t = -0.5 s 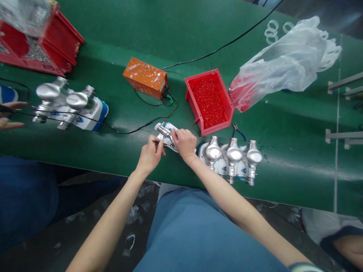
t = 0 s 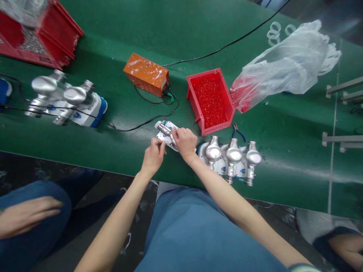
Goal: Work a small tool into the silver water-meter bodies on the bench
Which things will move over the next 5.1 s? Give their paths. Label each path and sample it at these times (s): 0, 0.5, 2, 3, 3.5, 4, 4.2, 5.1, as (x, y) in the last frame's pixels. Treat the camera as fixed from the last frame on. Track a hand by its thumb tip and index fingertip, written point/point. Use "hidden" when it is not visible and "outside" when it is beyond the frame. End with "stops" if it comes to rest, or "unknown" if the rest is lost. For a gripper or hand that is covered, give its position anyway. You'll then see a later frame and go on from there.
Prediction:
thin dark hand tool: (161, 144) (163, 144) (162, 140) (164, 146) (157, 147) (165, 149) (165, 149) (167, 136)
left hand: (165, 143)/(163, 143) (168, 143)/(165, 143) (169, 141)/(167, 142) (168, 146)/(167, 146) (160, 143)/(162, 145) (169, 149)/(169, 147) (169, 148)/(169, 146) (172, 138)/(171, 139)

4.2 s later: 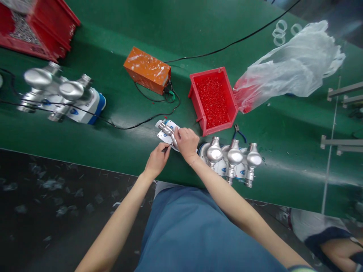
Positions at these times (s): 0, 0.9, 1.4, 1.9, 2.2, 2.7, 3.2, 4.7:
thin dark hand tool: (166, 149) (168, 136) (163, 134) (157, 140) (157, 140) (162, 141) (159, 136) (156, 148)
left hand: (170, 149)/(170, 146) (174, 139)/(172, 139) (170, 135)/(169, 140) (165, 141)/(164, 141) (164, 140)/(164, 140) (168, 144)/(168, 144) (166, 138)/(166, 141) (162, 146)/(162, 147)

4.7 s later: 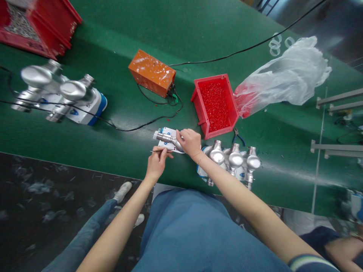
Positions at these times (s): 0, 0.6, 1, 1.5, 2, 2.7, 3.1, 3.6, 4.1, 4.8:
thin dark hand tool: (161, 151) (167, 153) (163, 153) (160, 156) (165, 157) (163, 157) (160, 157) (173, 157) (177, 154) (177, 159)
left hand: (167, 149)/(167, 150) (173, 152)/(172, 151) (167, 150)/(167, 151) (163, 153)/(166, 153) (168, 155)/(168, 154) (166, 153)/(165, 153) (162, 153)/(164, 153) (177, 156)/(175, 153) (178, 157)/(181, 154) (178, 162)/(181, 157)

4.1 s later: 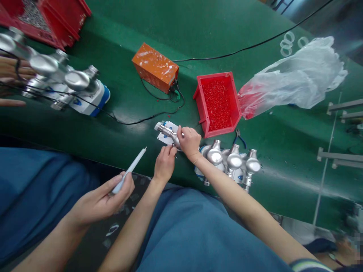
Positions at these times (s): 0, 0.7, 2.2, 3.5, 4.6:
silver water meter with white and blue housing: (173, 135) (170, 137) (162, 145) (163, 145) (178, 149)
thin dark hand tool: (174, 150) (173, 156) (156, 161) (168, 151) (142, 128)
left hand: (174, 154)/(178, 150) (174, 158)/(178, 154) (165, 158)/(165, 155) (172, 153)/(175, 152) (143, 136)/(148, 125)
right hand: (180, 128)/(181, 135) (179, 129)/(181, 135) (179, 128)/(181, 135) (180, 127)/(181, 135) (190, 138)/(184, 143)

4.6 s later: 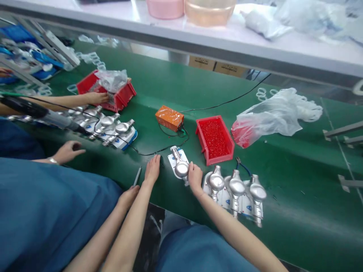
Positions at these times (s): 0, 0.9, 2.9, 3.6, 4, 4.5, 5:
silver water meter with white and blue housing: (180, 165) (172, 171) stops
thin dark hand tool: (156, 156) hidden hidden (195, 154) stops
right hand: (192, 162)/(188, 168) (213, 197)/(210, 202) (219, 214)/(213, 214) (261, 243)/(260, 251) (264, 245)/(261, 250) (249, 238)/(247, 244) (241, 228)/(234, 229)

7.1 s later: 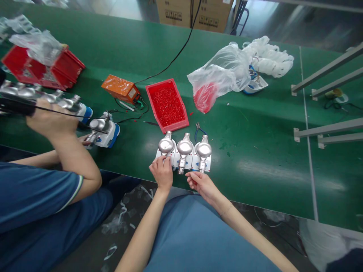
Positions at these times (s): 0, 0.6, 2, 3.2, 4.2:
left hand: (170, 161)/(171, 157) (173, 155)/(173, 155) (174, 155)/(175, 156) (180, 182)/(184, 179) (179, 182)/(183, 176)
right hand: (192, 173)/(187, 175) (190, 174)/(187, 177) (193, 169)/(190, 173) (183, 179)/(184, 183) (185, 172)/(184, 180)

